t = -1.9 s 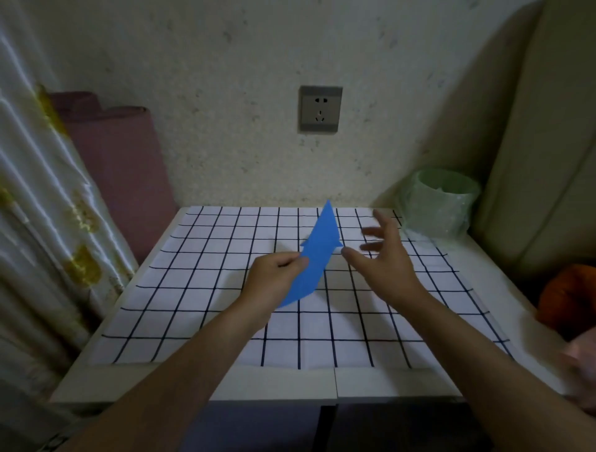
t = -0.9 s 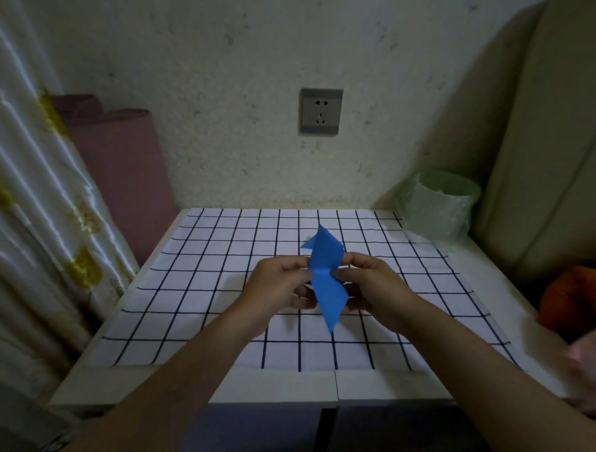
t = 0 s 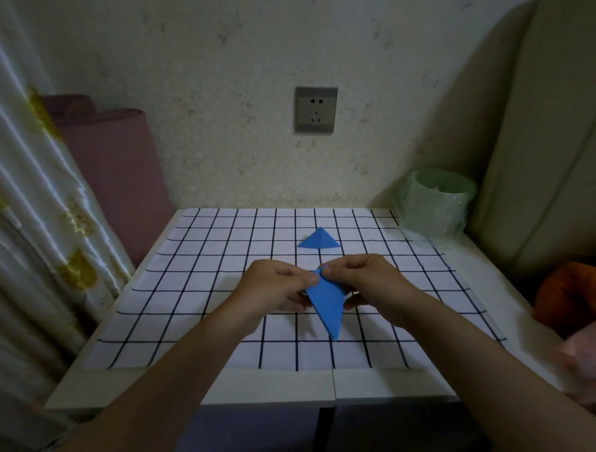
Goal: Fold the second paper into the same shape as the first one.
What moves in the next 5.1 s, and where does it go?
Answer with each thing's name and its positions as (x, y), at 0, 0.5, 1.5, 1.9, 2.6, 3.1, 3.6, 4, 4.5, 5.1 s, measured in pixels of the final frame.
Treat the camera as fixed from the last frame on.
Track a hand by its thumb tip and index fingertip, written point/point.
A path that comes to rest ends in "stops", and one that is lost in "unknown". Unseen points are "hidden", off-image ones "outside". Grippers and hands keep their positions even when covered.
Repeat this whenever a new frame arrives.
blue origami paper: (328, 298) (329, 306) (333, 301) (331, 305) (329, 312) (332, 290) (332, 281) (308, 268) (315, 314) (321, 315)
left hand: (318, 274)/(316, 278) (316, 275)/(319, 281) (309, 273)/(315, 286) (313, 280)/(312, 290) (306, 287)/(306, 301) (326, 299)/(332, 264) (311, 276)/(321, 269) (294, 271)/(295, 262) (294, 302)/(297, 269) (303, 332)/(319, 323)
right hand: (322, 268)/(317, 271) (319, 272)/(319, 278) (326, 270)/(325, 277) (323, 275)/(320, 280) (323, 280)/(321, 288) (325, 270)/(321, 271) (333, 257)/(327, 261) (323, 301)/(315, 265) (346, 321)/(332, 322) (339, 330)/(331, 320)

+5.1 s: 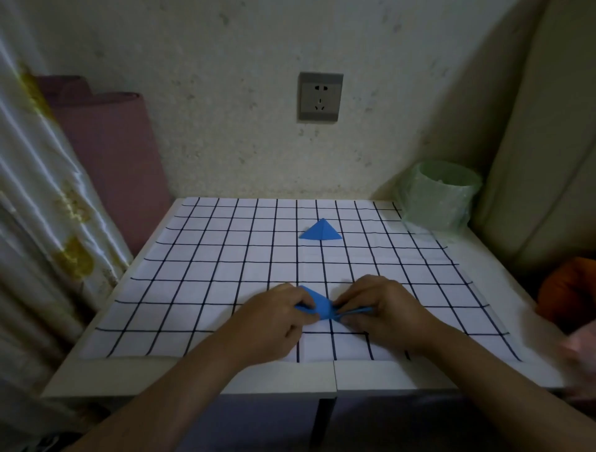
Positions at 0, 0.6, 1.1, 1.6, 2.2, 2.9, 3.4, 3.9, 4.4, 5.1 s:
left hand: (305, 323)/(321, 315) (322, 311)/(314, 319) (314, 326)/(324, 315) (322, 335)/(334, 310) (326, 331)/(333, 315) (329, 328)/(336, 314) (319, 327)/(327, 309) (311, 333)/(320, 322) (302, 322)/(309, 290) (303, 322)/(316, 308)
right hand: (341, 322)/(333, 312) (335, 296)/(346, 303) (334, 294)/(349, 304) (331, 291)/(345, 296) (333, 293)/(340, 277) (352, 312)/(346, 304) (346, 327)/(334, 317) (339, 315)/(329, 310) (339, 312)/(320, 300) (327, 318)/(329, 316)

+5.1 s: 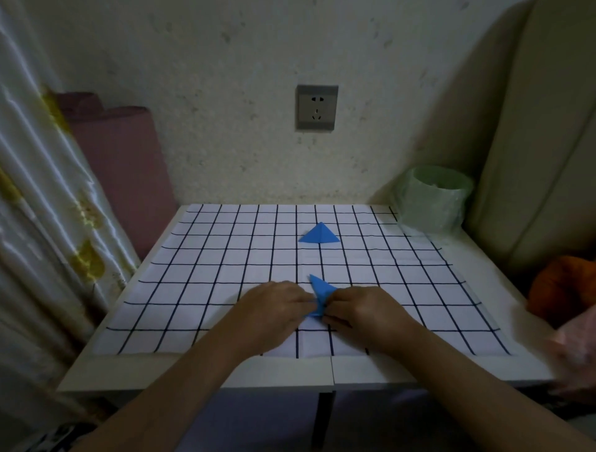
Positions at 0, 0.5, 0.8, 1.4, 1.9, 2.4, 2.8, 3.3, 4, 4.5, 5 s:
blue origami paper: (319, 295) (314, 298) (315, 295) (319, 295) (320, 296) (317, 299) (318, 298) (316, 295) (315, 297) (318, 297) (324, 283)
left hand: (302, 320)/(314, 307) (312, 300)/(313, 293) (315, 296)/(316, 275) (314, 314)/(315, 310) (312, 331)/(319, 299) (308, 327)/(318, 296) (310, 324)/(324, 300) (310, 328)/(319, 310) (288, 310)/(294, 304) (317, 322)/(322, 297) (323, 282)/(330, 278)
right hand: (324, 316)/(327, 315) (329, 320)/(326, 322) (335, 316)/(326, 302) (334, 326)/(318, 319) (337, 325)/(326, 321) (335, 312)/(325, 303) (336, 320)/(326, 314) (334, 325)/(321, 326) (331, 328)/(319, 323) (330, 319)/(321, 309) (327, 282)/(325, 266)

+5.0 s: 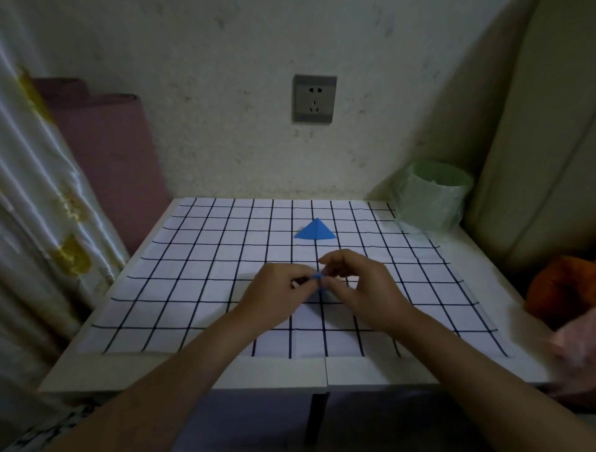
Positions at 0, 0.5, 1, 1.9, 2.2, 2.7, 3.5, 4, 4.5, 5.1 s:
blue origami paper: (319, 281) (310, 291) (303, 283) (301, 289) (304, 291) (307, 291) (323, 285) (325, 272) (330, 271) (324, 276)
left hand: (317, 280)/(325, 276) (309, 259)/(310, 265) (310, 272)/(309, 267) (318, 276)/(314, 280) (322, 286)/(321, 280) (325, 285)/(320, 263) (306, 296)/(323, 280) (317, 280)/(309, 262) (320, 282)/(319, 278) (315, 273)/(322, 278)
right hand: (322, 280)/(320, 264) (329, 269)/(321, 263) (329, 283)/(321, 276) (321, 279)/(323, 285) (323, 278)/(331, 291) (325, 276)/(325, 291) (329, 275)/(324, 281) (328, 275)/(322, 284) (325, 282)/(326, 291) (321, 288)/(322, 289)

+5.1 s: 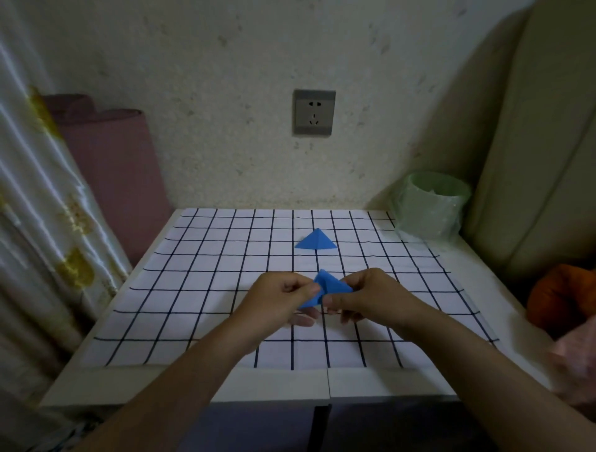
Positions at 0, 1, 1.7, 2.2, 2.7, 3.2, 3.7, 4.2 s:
blue origami paper: (325, 287) (316, 295) (322, 298) (317, 298) (324, 292) (325, 287) stops
left hand: (316, 284)/(323, 289) (322, 303)/(317, 254) (310, 284)/(324, 282) (306, 278)/(318, 267) (314, 278)/(324, 269) (321, 284)/(315, 273) (320, 276)/(318, 268) (320, 283)/(324, 257)
right hand: (322, 299)/(323, 299) (332, 292)/(327, 288) (333, 299)/(325, 294) (331, 300)/(326, 297) (344, 291)/(339, 289) (327, 279)/(329, 264) (331, 277)/(328, 261) (325, 282)/(321, 270)

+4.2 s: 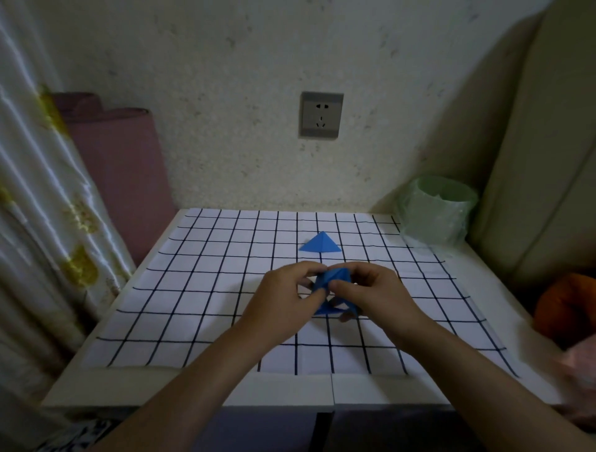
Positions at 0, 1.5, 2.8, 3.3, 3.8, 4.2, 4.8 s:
blue origami paper: (333, 289) (335, 294) (344, 295) (344, 297) (341, 294) (332, 275) (339, 288)
left hand: (326, 287)/(330, 261) (323, 290)/(331, 268) (336, 293)/(338, 274) (338, 298)/(337, 284) (332, 285)/(330, 282) (315, 271)/(317, 263) (328, 278)/(337, 272)
right hand: (331, 286)/(326, 274) (328, 286)/(324, 297) (346, 290)/(342, 289) (342, 295)/(336, 289) (340, 294)/(336, 285) (345, 274)/(330, 283) (337, 287)/(335, 296)

